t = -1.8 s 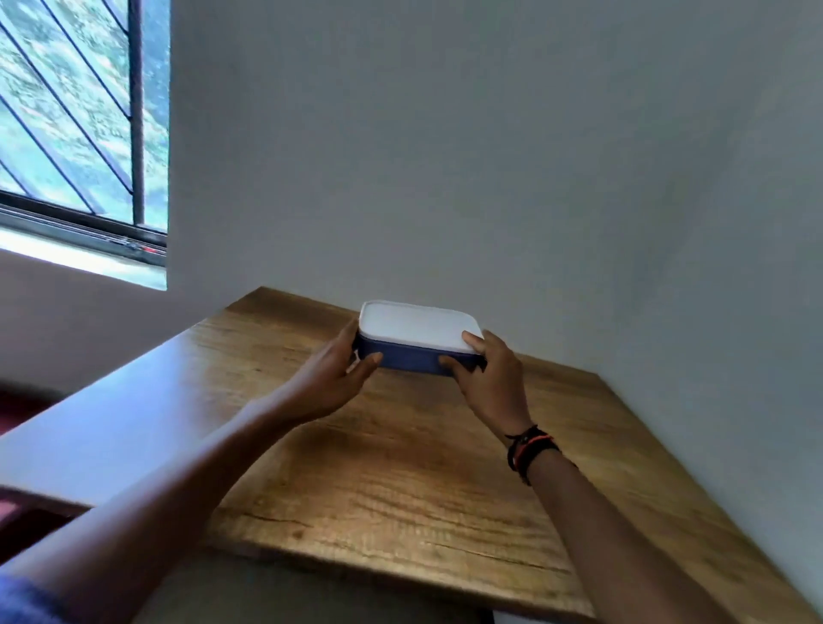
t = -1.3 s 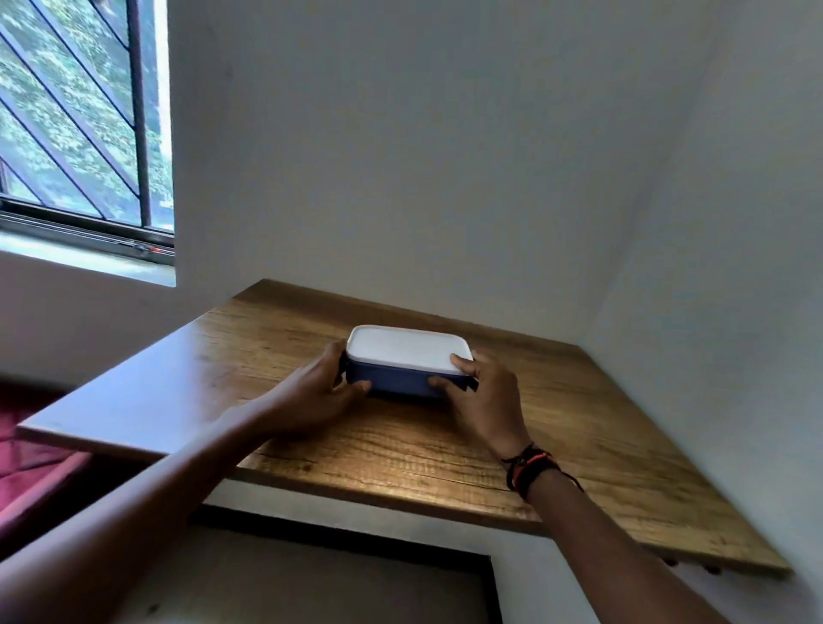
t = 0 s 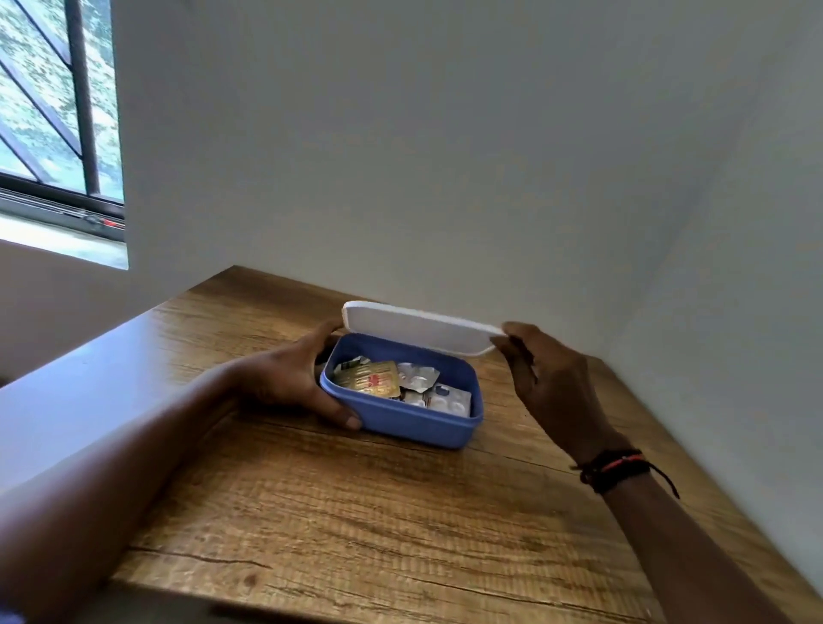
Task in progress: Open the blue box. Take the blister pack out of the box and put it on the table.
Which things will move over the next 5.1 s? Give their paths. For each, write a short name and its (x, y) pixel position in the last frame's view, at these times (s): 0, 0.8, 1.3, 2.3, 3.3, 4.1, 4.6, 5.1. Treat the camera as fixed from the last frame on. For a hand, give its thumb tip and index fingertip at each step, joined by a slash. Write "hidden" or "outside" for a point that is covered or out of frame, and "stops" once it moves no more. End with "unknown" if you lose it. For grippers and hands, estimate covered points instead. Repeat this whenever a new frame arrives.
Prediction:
blue plastic box: (401, 394) (403, 393) (402, 394) (398, 384) (390, 378) (396, 383) stops
white box lid: (422, 328) (396, 330) stops
crinkled silver blister pack: (417, 377) (417, 377) (417, 377) (493, 351) (526, 453) stops
blue and silver blister pack: (450, 400) (450, 400) (450, 400) (450, 400) (450, 400) (432, 385) (456, 345) (469, 319)
left hand: (356, 421)/(364, 326) (356, 422)/(361, 323) (360, 420)/(362, 328) (359, 418)/(365, 329) (351, 403)/(359, 328) (356, 413)/(363, 330) stops
right hand: (499, 343)/(498, 326) (446, 312)/(450, 327) (417, 372)/(432, 375) (528, 348)/(517, 329) (531, 391)/(525, 390) (437, 383)/(447, 379) (469, 342)/(477, 339) (487, 335)/(487, 329)

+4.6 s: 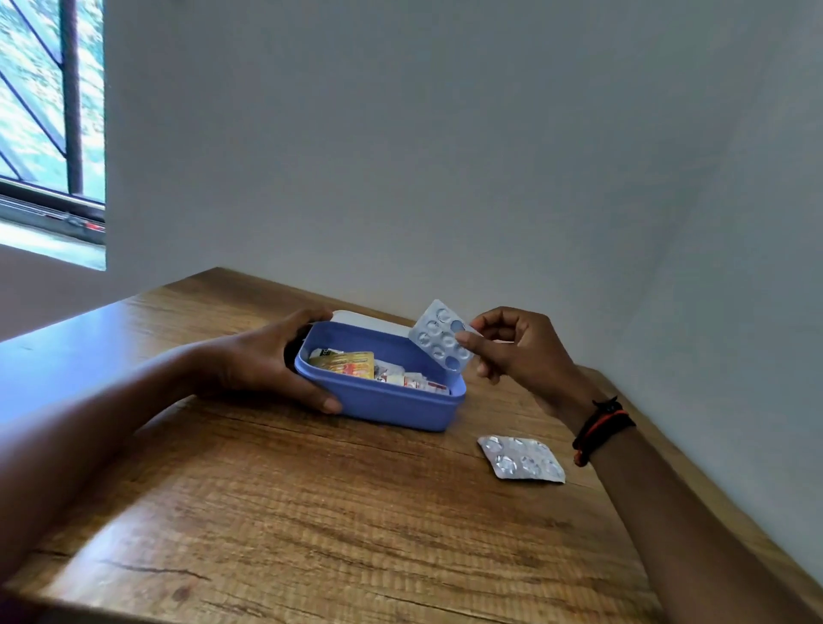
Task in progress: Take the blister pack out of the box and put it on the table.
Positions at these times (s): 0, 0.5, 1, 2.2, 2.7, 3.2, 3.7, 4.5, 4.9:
blue plastic box: (381, 378) (381, 379) (380, 378) (378, 374) (376, 380) (381, 376) (380, 376) (348, 386) (353, 371)
blue and silver blister pack: (444, 335) (458, 306) (461, 297) (442, 462) stops
blister pack with red label and orange pills: (424, 383) (424, 383) (424, 383) (424, 383) (402, 373) (446, 335) (444, 313) (383, 372) (359, 439)
left hand: (331, 409)/(341, 321) (336, 405)/(348, 322) (334, 410)/(344, 319) (329, 400)/(336, 313) (331, 381)/(339, 317) stops
right hand: (458, 337)/(467, 334) (478, 329)/(477, 322) (480, 317)/(486, 301) (449, 347)/(453, 348) (414, 373)/(410, 359) (458, 334)/(454, 329) (460, 325)/(459, 309) (399, 368)/(390, 346) (372, 424)/(367, 408)

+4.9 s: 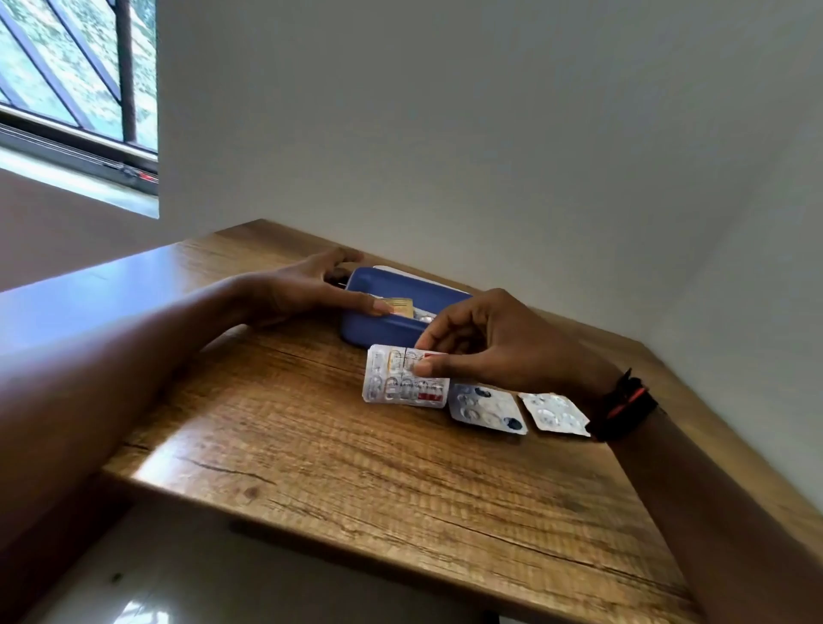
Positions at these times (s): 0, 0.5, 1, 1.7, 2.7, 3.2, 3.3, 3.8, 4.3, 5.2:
blue plastic box: (399, 315) (419, 324) (413, 327) (421, 320) (390, 284) (396, 287) (387, 315) (413, 321) (417, 321) (419, 313)
gold blister pack: (399, 308) (399, 308) (385, 295) (480, 262) (301, 352) (290, 377) stops
left hand: (384, 312)/(376, 266) (382, 313)/(375, 267) (372, 320)/(375, 263) (375, 319)/(381, 266) (367, 310)/(371, 273) (369, 311)/(377, 271) stops
right hand: (420, 363)/(414, 349) (438, 279)/(440, 284) (394, 306)/(410, 295) (495, 281)/(507, 263) (336, 344)/(330, 316) (339, 344)/(344, 325) (377, 311)/(382, 297) (416, 315)/(428, 299) (432, 321)/(434, 304) (511, 251)/(513, 239)

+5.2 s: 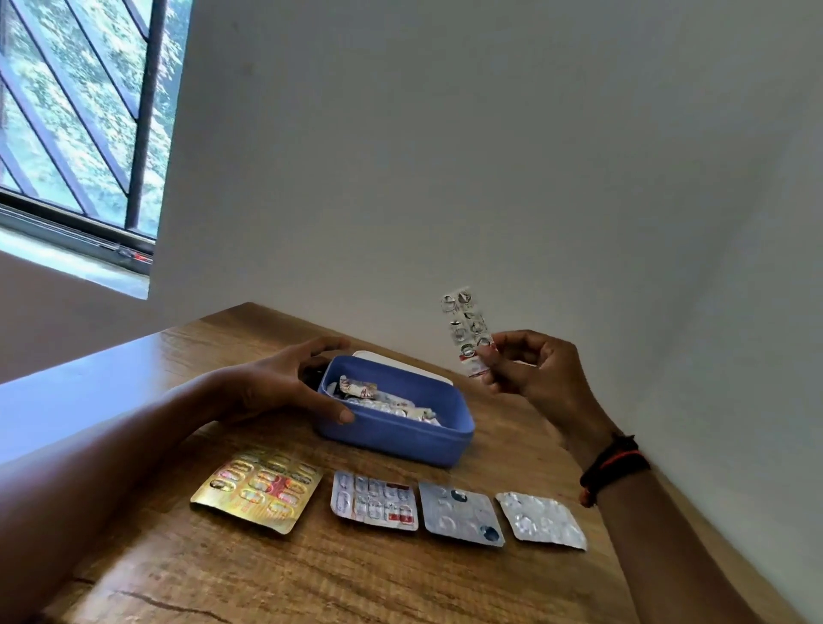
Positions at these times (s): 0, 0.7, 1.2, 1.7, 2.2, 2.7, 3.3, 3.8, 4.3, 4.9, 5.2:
small silver blister strip with red mark: (468, 331) (504, 393) (508, 471) (493, 480) stops
silver ten-pill blister pack: hidden hidden hidden hidden hidden (438, 367) (462, 369) (558, 570) (547, 589) stops
right hand: (481, 354)/(484, 341) (529, 405)/(525, 390) (525, 460)/(513, 452) (435, 399)/(436, 395) (397, 409)/(392, 400) (447, 381)/(447, 382) (493, 380)/(493, 371) (586, 554)/(554, 525) (510, 470)/(502, 458) (415, 413)/(400, 400) (425, 413)/(402, 406)

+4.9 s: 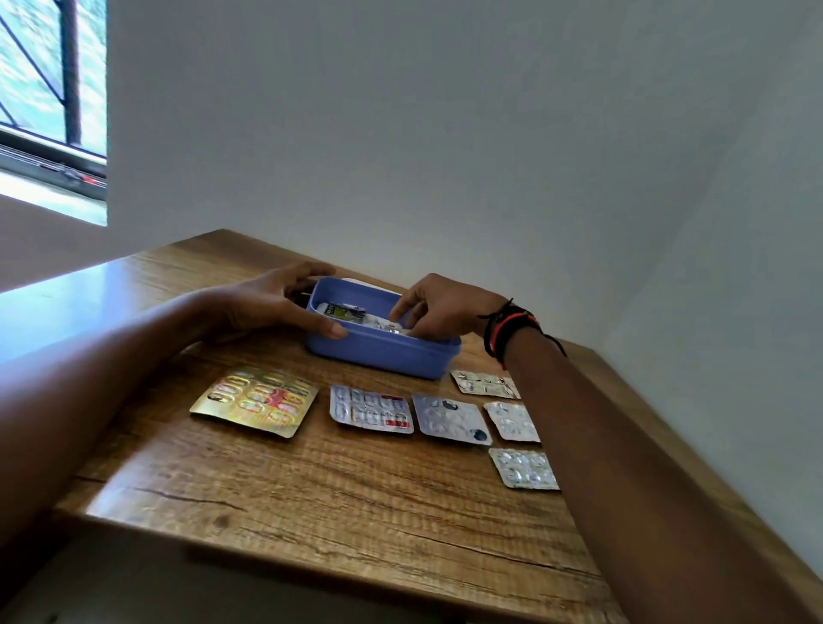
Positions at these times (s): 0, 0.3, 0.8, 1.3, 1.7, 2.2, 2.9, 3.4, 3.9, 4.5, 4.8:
large silver six-pill blister pack: hidden hidden (409, 304) (437, 280) (444, 301) (449, 468) (436, 475) stops
right hand: (407, 333)/(391, 322) (416, 332)/(393, 326) (429, 317)/(428, 309) (469, 290)/(461, 274) (477, 321)/(467, 307) (480, 443)/(453, 440) (391, 324)/(389, 307) (377, 327)/(366, 324) (365, 323)/(362, 332) (362, 315)/(359, 331) (383, 333)/(377, 326)

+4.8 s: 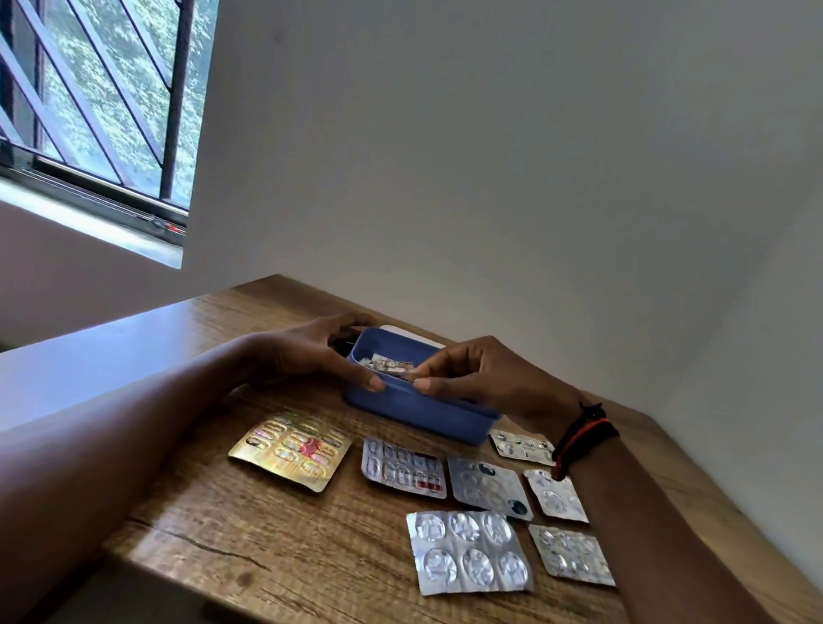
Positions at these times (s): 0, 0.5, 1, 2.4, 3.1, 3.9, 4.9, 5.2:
blue plastic box: (419, 392) (422, 387) (421, 390) (423, 389) (411, 396) (421, 385) (402, 371) (397, 364)
long narrow blister strip: (396, 373) (437, 329) (438, 326) (338, 531) stops
short blister strip with white oval pills: hidden hidden hidden hidden (371, 360) (440, 321) (455, 336) (452, 439)
left hand: (376, 385)/(385, 327) (377, 386)/(386, 330) (375, 389)/(386, 335) (377, 392)/(379, 332) (378, 389)/(385, 336) (378, 387)/(387, 335) (363, 373)/(364, 313) (360, 376)/(356, 308)
right hand: (419, 387)/(414, 379) (474, 317)/(458, 322) (460, 335)/(462, 318) (429, 356)/(426, 352) (384, 363)/(369, 364) (439, 342)/(462, 317) (474, 350)/(462, 328) (465, 434)/(455, 424)

